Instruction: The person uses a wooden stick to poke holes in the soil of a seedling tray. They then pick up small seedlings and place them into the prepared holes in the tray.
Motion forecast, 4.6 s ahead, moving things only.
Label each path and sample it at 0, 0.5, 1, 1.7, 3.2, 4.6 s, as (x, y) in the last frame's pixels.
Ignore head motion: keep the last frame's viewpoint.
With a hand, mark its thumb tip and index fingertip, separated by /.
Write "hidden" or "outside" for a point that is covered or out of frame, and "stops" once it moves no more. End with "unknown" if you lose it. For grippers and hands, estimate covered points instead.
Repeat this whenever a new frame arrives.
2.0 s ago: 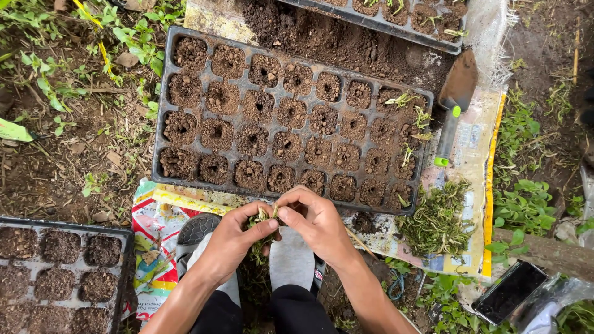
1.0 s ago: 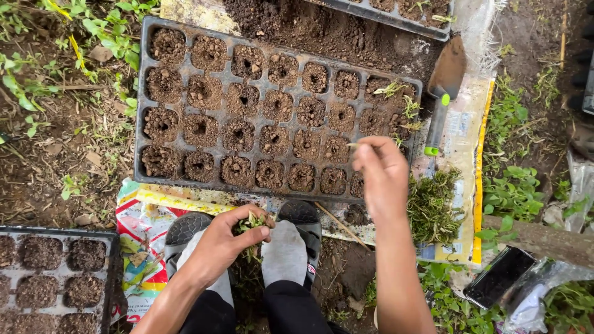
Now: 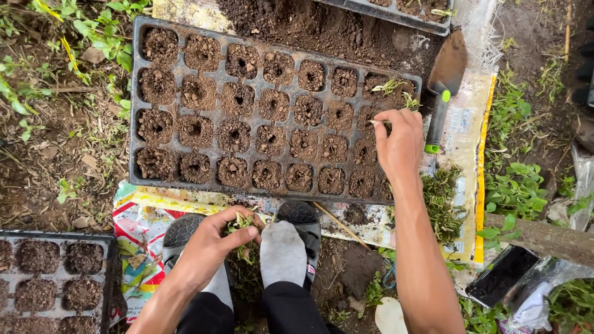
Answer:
bunch of green seedlings: (242, 228) (243, 232) (244, 240) stops
small leafy seedling: hidden hidden hidden (248, 213) (373, 156) (366, 154)
left hand: (257, 229)/(257, 226) (245, 230)/(256, 220) (253, 222)/(265, 219) (256, 222)/(268, 225) (251, 225)/(261, 225) (244, 213)/(259, 219)
right hand: (377, 122)/(376, 120) (341, 139)/(335, 141) (249, 213)/(251, 213) (253, 213)/(251, 209) (368, 156)/(368, 152) (248, 216)/(246, 212)

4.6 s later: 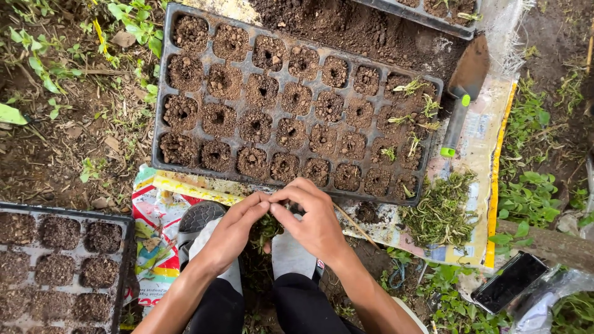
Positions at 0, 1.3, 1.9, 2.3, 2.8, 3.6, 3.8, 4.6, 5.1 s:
long yellow-green seedling: hidden (291, 193) (411, 158) (396, 181) stops
small green seedling: hidden hidden hidden hidden hidden hidden hidden (333, 181) (349, 171)
left hand: (269, 202)/(282, 209) (282, 226)/(290, 229) (280, 223)/(286, 228) (278, 218)/(282, 224) (277, 218)/(280, 222) (272, 215)/(279, 205) (276, 215)/(280, 209) (275, 216)/(274, 216) (276, 217)/(275, 217)
right hand: (273, 205)/(271, 202) (298, 189)/(292, 185) (411, 165)/(415, 159) (398, 184)/(396, 178) (386, 185)/(385, 179) (286, 219)/(287, 211) (277, 222)/(277, 216) (328, 191)/(328, 189) (348, 179)/(350, 176)

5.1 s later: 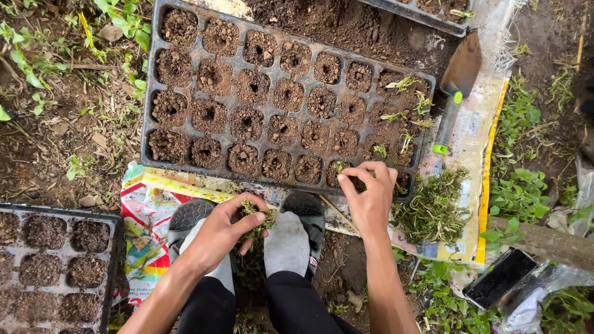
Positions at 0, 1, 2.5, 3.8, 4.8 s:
tiny pale seedling: hidden hidden (266, 202) (345, 143) (346, 143)
left hand: (266, 215)/(265, 215) (255, 209)/(264, 198) (262, 204)/(271, 214) (259, 209)/(267, 217) (259, 209)/(268, 218)
right hand: (339, 177)/(341, 174) (343, 176)/(349, 174) (279, 203)/(277, 196) (352, 142)/(349, 133) (307, 185)/(297, 178)

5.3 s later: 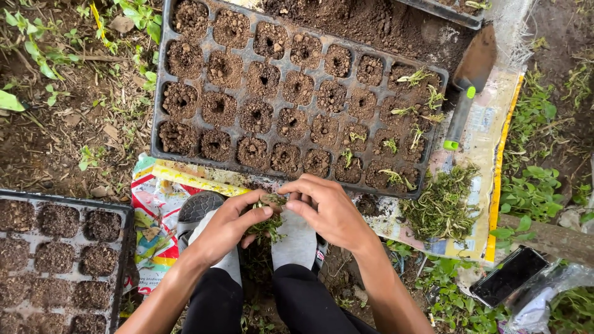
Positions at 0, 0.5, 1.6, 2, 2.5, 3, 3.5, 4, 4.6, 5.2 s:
slender green seedling: (277, 199) (380, 123) (366, 93) stops
white-stemmed seedling: hidden hidden hidden hidden hidden hidden (276, 188) (281, 186) (310, 169) (377, 68)
left hand: (269, 207)/(277, 213) (259, 202)/(274, 205) (257, 200)/(272, 202) (253, 188)/(276, 188) (250, 184)/(274, 183) (259, 198)/(276, 185) (264, 205)/(278, 191) (271, 199)/(279, 202) (274, 204)/(280, 209) (275, 204)/(273, 211)
right hand: (291, 202)/(281, 199) (375, 131)/(375, 128) (367, 106)/(370, 99) (324, 159)/(321, 150) (266, 206)/(266, 203) (270, 208)/(266, 202) (283, 190)/(280, 188) (285, 187)/(279, 175) (315, 169)/(310, 163) (377, 67)/(376, 66)

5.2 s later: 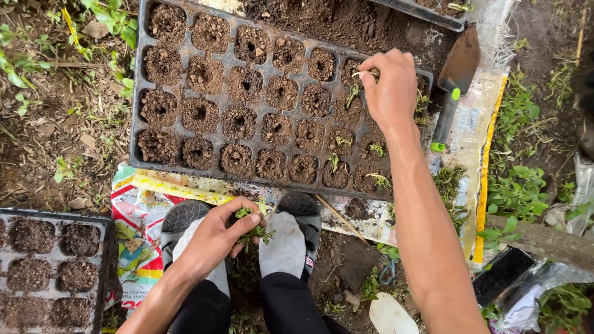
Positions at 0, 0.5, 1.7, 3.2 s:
left hand: (261, 215)/(260, 222) (259, 214)/(257, 221) (238, 202)/(262, 216) (247, 213)/(259, 212)
right hand: (363, 72)/(362, 71) (369, 74)/(365, 73) (255, 213)/(255, 209) (314, 177)/(312, 169)

